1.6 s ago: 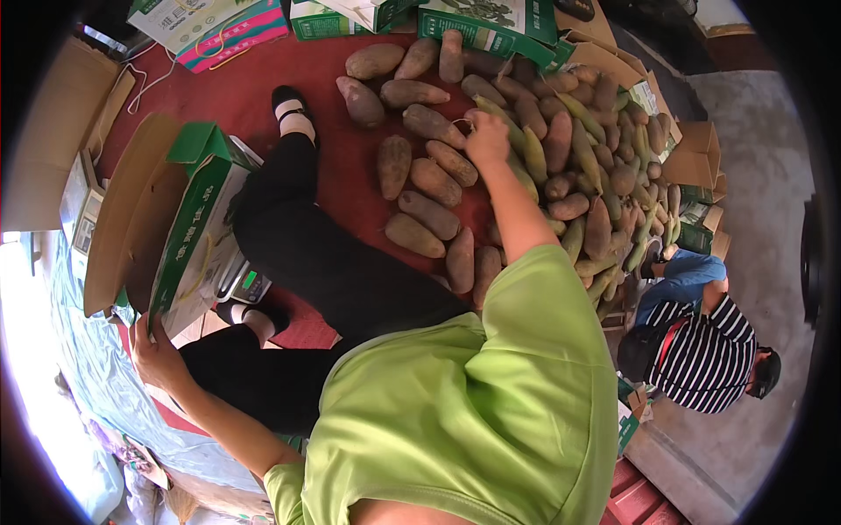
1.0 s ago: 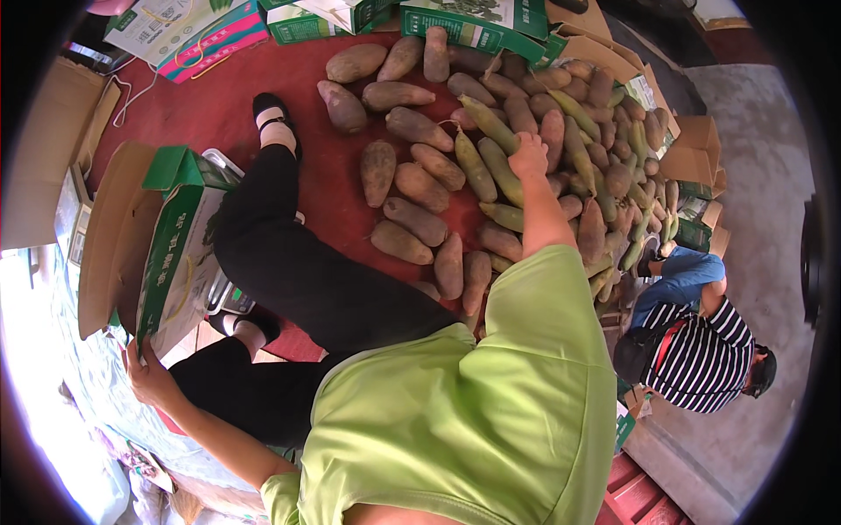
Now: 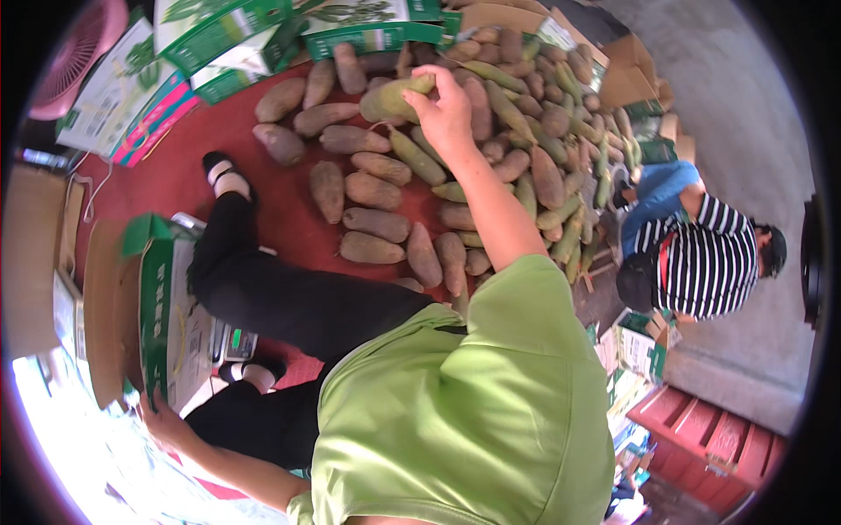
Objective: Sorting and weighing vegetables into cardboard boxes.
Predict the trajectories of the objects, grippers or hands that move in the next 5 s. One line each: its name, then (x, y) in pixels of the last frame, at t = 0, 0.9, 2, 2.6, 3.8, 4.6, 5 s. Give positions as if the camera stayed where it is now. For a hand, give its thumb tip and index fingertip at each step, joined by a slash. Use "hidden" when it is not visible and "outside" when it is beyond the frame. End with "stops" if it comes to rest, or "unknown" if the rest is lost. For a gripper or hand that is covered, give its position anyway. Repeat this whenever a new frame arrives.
open green and white cardboard box: (147, 312) (140, 323) (146, 305) (146, 306) (138, 337) (144, 309) (144, 305)
long green radish: (398, 98) (116, 340) hidden hidden hidden hidden hidden
long green radish: (455, 192) (455, 192) (455, 192) (462, 192) (86, 269) hidden hidden
left hand: (153, 390)/(146, 390) (159, 390)/(155, 388) (154, 391)/(147, 392) (153, 393)/(145, 393) (169, 390)/(167, 388) (157, 388)/(154, 385) (154, 391)/(147, 389)
right hand: (405, 97)/(418, 75) (108, 333)/(95, 317) (447, 205)/(447, 189) (465, 202)/(459, 196) (129, 182)/(123, 110) (269, 182)/(264, 172) (426, 185)/(427, 181)

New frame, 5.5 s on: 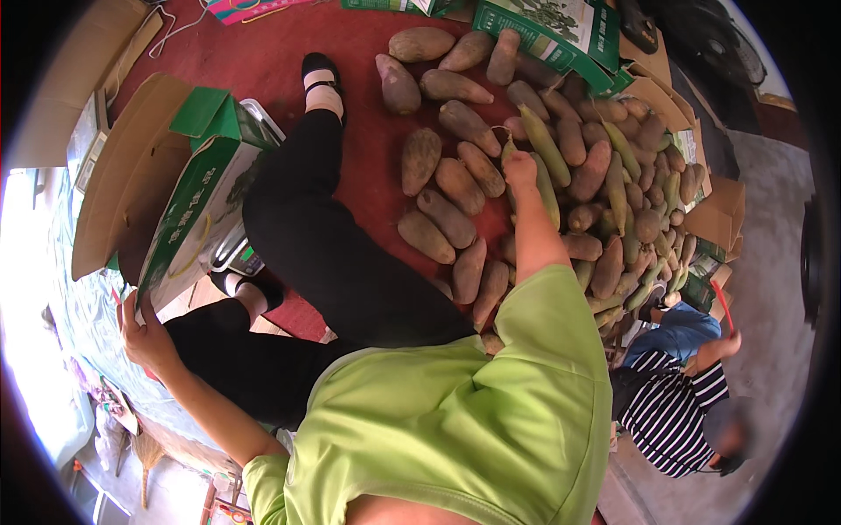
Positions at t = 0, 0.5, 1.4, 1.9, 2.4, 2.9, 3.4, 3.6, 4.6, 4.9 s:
open green and white cardboard box: (171, 190) (177, 195) (168, 221) (146, 235) (140, 242) (135, 234) (158, 213) (163, 201) (160, 214) (156, 214)
green radish with a thin root: (511, 160) (508, 170) (518, 186) (520, 185) (314, 26) (200, 158) (193, 187) stops
long green radish: (545, 190) (545, 190) (545, 190) (545, 190) (545, 190) (545, 190) (545, 190) (545, 190) (545, 190) (512, 188)
left hand: (142, 294)/(134, 290) (140, 305)/(132, 302) (145, 292)/(141, 291) (149, 297)/(147, 292) (152, 298)/(151, 296) (149, 298)/(150, 294) (148, 296)/(146, 290) stops
right hand: (505, 160)/(511, 153) (484, 141)/(495, 139) (515, 168)/(514, 158) (544, 170)/(542, 157) outside (112, 183)/(99, 191) (120, 186)/(112, 189) (250, 100)/(239, 92) (521, 221)/(547, 205) (512, 219)/(534, 213)

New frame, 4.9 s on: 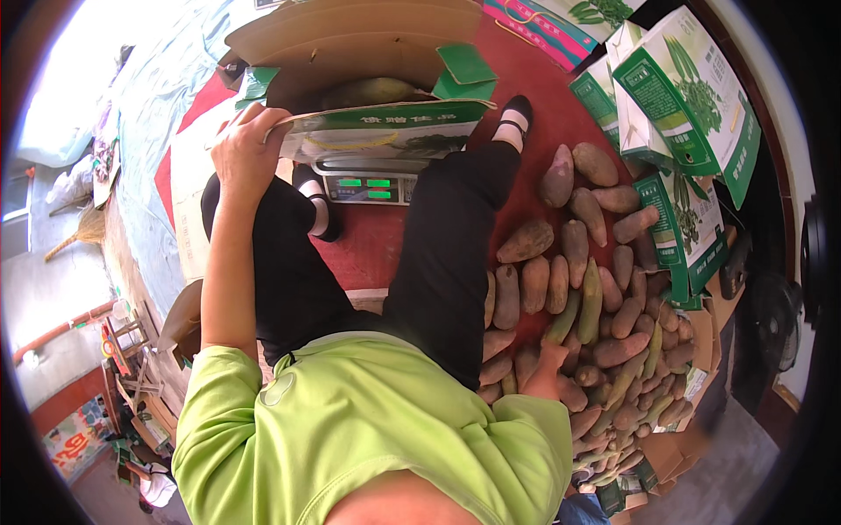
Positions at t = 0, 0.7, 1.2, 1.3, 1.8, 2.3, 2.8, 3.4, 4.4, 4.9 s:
open green and white cardboard box: (365, 85) (344, 86) (333, 89) (329, 88) (338, 89) (354, 86) (377, 84) (377, 87) (369, 87) (338, 91)
long green radish: (562, 319) (550, 333) (586, 258) (598, 199) (384, 54) hidden hidden hidden (399, 116) (399, 116)
long green radish: (590, 302) (590, 302) (590, 302) (590, 302) (590, 302) (590, 302) (590, 302) (593, 288) (582, 307) (632, 228)
left hand: (285, 122)/(285, 119) (289, 133)/(290, 132) (290, 137)/(292, 134) (289, 138)/(290, 135) (292, 129)/(295, 125) (289, 129)/(293, 123) (278, 124)/(276, 114) (271, 125)/(268, 116) (291, 134)/(288, 127) (298, 135)/(292, 135)
right hand: (543, 340)/(559, 349) (560, 341)/(546, 341) (596, 302)/(588, 290) (612, 262)/(600, 242) (389, 35)/(394, 18) (374, 74)/(370, 64) (565, 267)/(574, 264) (583, 306)/(606, 297) (565, 314)/(593, 307) (617, 248)/(650, 228)

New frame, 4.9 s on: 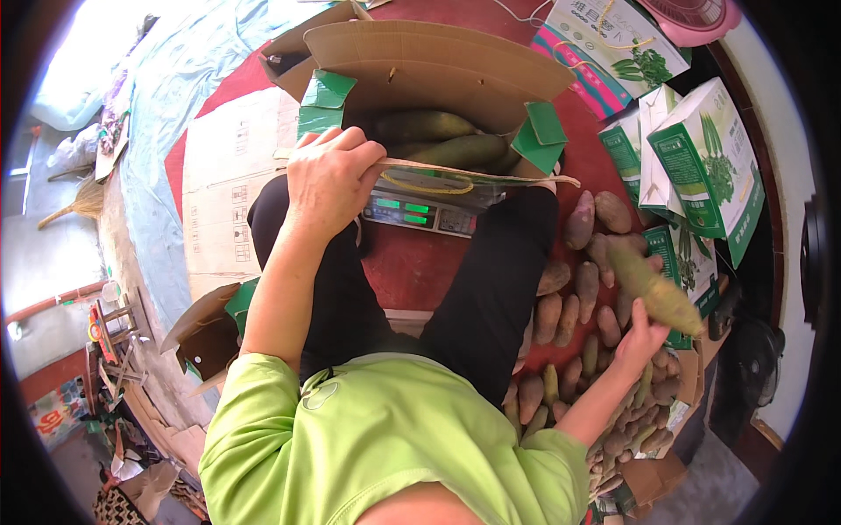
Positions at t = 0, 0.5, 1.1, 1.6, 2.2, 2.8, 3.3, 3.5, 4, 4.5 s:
open green and white cardboard box: (434, 125) (432, 123) (436, 124) (442, 112) (435, 111) (436, 137) (443, 138) (447, 141) (434, 136) (434, 136)
long green radish: (653, 286) (431, 127) hidden hidden hidden hidden hidden hidden hidden hidden
long green radish: hidden hidden (555, 439) (555, 439) (559, 437) (550, 427) (543, 405) (550, 406) (590, 338) (670, 201)
left hand: (382, 161)/(376, 160) (381, 164)/(377, 160) (384, 153)/(378, 145) (359, 133)/(351, 125) (354, 129)/(349, 124) (383, 144)/(370, 138) (387, 148)/(372, 140) (390, 149)/(380, 134) (383, 146)/(371, 124) (371, 145)/(361, 131)
right hand: (638, 300)/(665, 284) (553, 130)/(566, 103) (546, 351)/(551, 346) (490, 377)/(494, 373) (539, 409)/(551, 410) (531, 415)/(547, 408) (528, 412)/(545, 400) (539, 407)/(557, 397) (604, 340)/(625, 325) (700, 249)/(732, 228)

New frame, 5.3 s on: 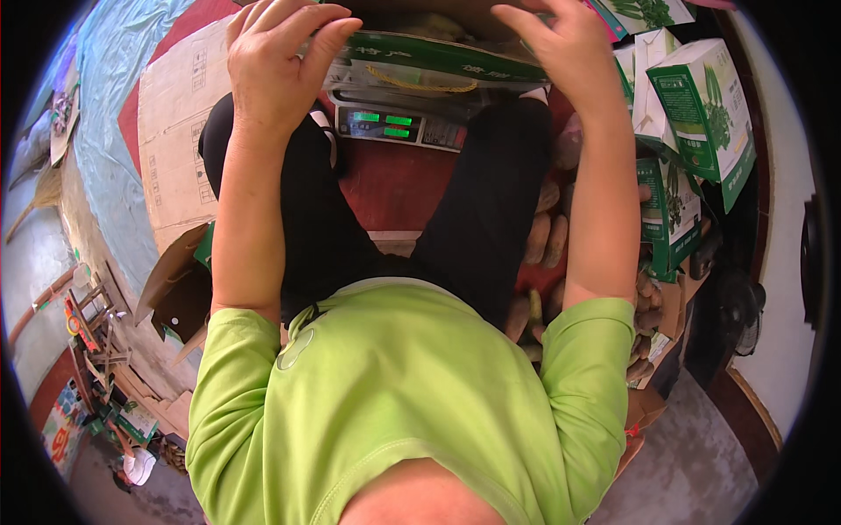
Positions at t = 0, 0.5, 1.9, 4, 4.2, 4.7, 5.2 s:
brown oblong root vegetable: (556, 241) (556, 241) (556, 241) (546, 268) (542, 273) (552, 248) (556, 253)
left hand: (358, 22)/(350, 10) (355, 14)/(350, 5) (296, 3)/(299, 1) outside outside outside outside
right hand: (512, 18)/outside (556, 196)/(558, 186) (507, 253)/(509, 249) (541, 270)/(540, 276) (539, 276)/(535, 281) (549, 256)/(549, 260) (572, 187)/(575, 180)

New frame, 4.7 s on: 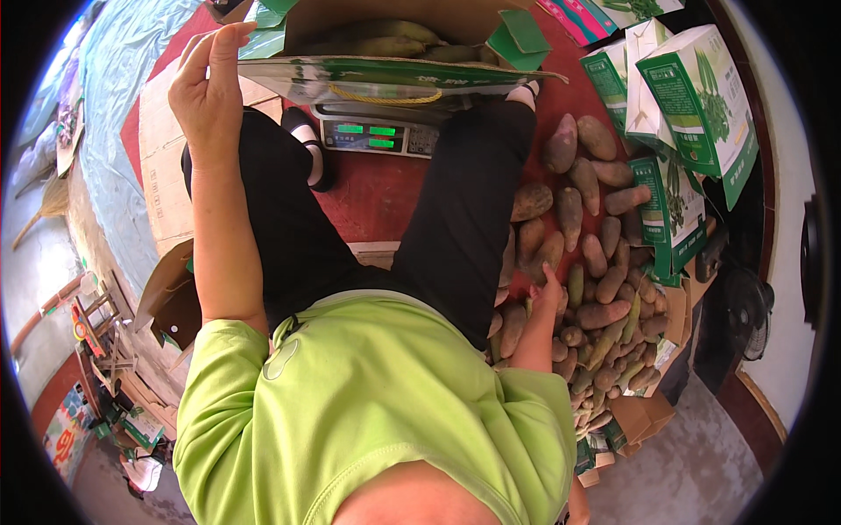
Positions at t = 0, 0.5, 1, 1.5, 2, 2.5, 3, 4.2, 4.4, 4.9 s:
open green and white cardboard box: (394, 46) (394, 46) (394, 42) (384, 44) (354, 31) (184, 98) (170, 245) hidden hidden hidden
left hand: (229, 26)/(248, 22) (182, 28)/(204, 15) (235, 6)/(251, 18) (247, 11)/(263, 30) (204, 32)/(231, 44) (99, 166)/(128, 153) (123, 262)/(139, 257) (379, 72)/(394, 56) (371, 98)/(380, 80) (381, 103)/(388, 83)
right hand: (545, 263)/(546, 268) (565, 191)/(569, 184) (552, 54)/(539, 45) (544, 60)/(529, 46) (528, 40)/(514, 16) (267, 18)/(268, 3) (234, 162)/(230, 159) (635, 151)/(639, 146) (662, 155)/(668, 155) (688, 141)/(682, 138)

